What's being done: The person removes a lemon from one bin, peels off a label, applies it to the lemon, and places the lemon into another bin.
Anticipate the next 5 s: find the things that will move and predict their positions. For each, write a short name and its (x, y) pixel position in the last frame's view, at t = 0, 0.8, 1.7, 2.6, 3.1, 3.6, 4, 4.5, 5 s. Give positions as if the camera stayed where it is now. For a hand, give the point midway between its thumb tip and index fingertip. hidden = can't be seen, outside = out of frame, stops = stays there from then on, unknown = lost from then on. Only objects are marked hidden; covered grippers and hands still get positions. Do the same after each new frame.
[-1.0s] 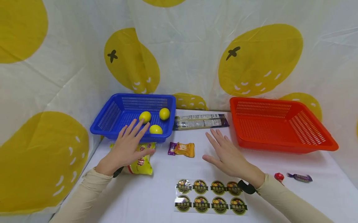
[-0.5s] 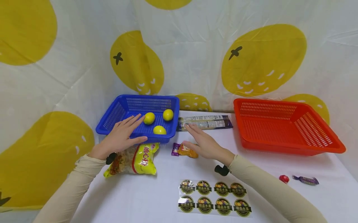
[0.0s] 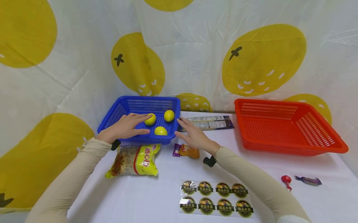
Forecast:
yellow lemon: (161, 131) (161, 131) (162, 132) (163, 132) (161, 129) (159, 123) (165, 123) (186, 135) (208, 150)
left hand: (153, 124) (164, 122) (166, 133) (166, 134) (165, 130) (163, 123) (169, 124) (191, 137) (212, 152)

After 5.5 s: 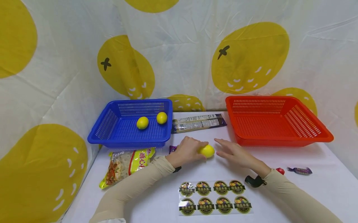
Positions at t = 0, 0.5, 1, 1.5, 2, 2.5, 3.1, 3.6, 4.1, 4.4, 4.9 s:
left hand: (211, 152) (212, 153) (211, 153) (206, 152) (206, 150) (201, 156) (202, 182) (205, 184) (205, 185) (205, 186) (206, 188)
right hand: (219, 147) (217, 150) (216, 150) (215, 151) (215, 149) (223, 160) (218, 185) (219, 187) (217, 190) stops

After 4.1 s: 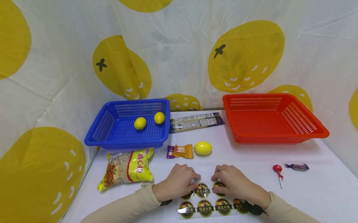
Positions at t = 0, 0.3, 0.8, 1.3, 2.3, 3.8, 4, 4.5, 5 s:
round black and gold label: (202, 190) (202, 190) (202, 190) (203, 189) (203, 186) (202, 182) (202, 180) (203, 155) (205, 145)
left hand: (204, 184) (203, 185) (205, 187) (206, 186) (206, 185) (204, 181) (204, 178) (204, 153) (206, 143)
right hand: (216, 188) (216, 189) (216, 189) (216, 189) (217, 185) (209, 145) stops

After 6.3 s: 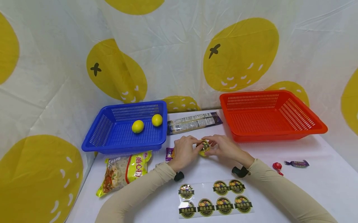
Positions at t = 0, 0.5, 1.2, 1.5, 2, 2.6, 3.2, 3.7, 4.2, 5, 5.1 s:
yellow lemon: (204, 149) (204, 149) (204, 149) (204, 149) (205, 149) (205, 149) (205, 149) (204, 148) (204, 148) (241, 154) (249, 149)
round black and gold label: (204, 146) (204, 146) (204, 145) (204, 146) (204, 146) (204, 146) (205, 146) (203, 146) (204, 146) (242, 151) (250, 147)
left hand: (207, 144) (207, 145) (206, 147) (207, 148) (206, 149) (206, 149) (205, 149) (205, 149) (205, 148) (223, 135) (227, 134)
right hand: (206, 148) (208, 146) (211, 148) (212, 147) (212, 147) (212, 148) (208, 148) (208, 147) (205, 149) (242, 156) (249, 152)

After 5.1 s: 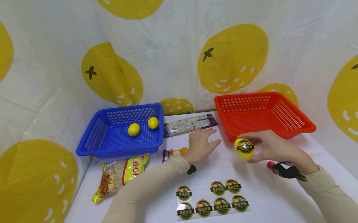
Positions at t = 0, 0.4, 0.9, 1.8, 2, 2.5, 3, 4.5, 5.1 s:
yellow lemon: (244, 149) (260, 123) (250, 111) (245, 120) stops
round black and gold label: (245, 146) (262, 120) (251, 108) (245, 117) stops
left hand: (223, 135) (230, 129) (233, 128) (233, 131) (233, 131) (233, 129) (233, 128) (164, 124) (146, 124)
right hand: (245, 152) (263, 125) (253, 111) (247, 121) (247, 122) (247, 118) (247, 111) (179, 131) (164, 132)

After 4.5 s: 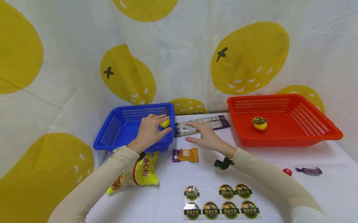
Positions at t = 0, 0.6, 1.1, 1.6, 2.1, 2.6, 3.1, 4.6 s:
yellow lemon: (146, 128) (146, 128) (146, 128) (146, 127) (147, 128) (147, 127) (152, 124) (202, 147)
left hand: (174, 123) (157, 123) (154, 123) (151, 127) (152, 128) (153, 128) (157, 125) (209, 151)
right hand: (189, 132) (174, 132) (174, 133) (174, 133) (174, 133) (174, 133) (176, 134) (221, 145)

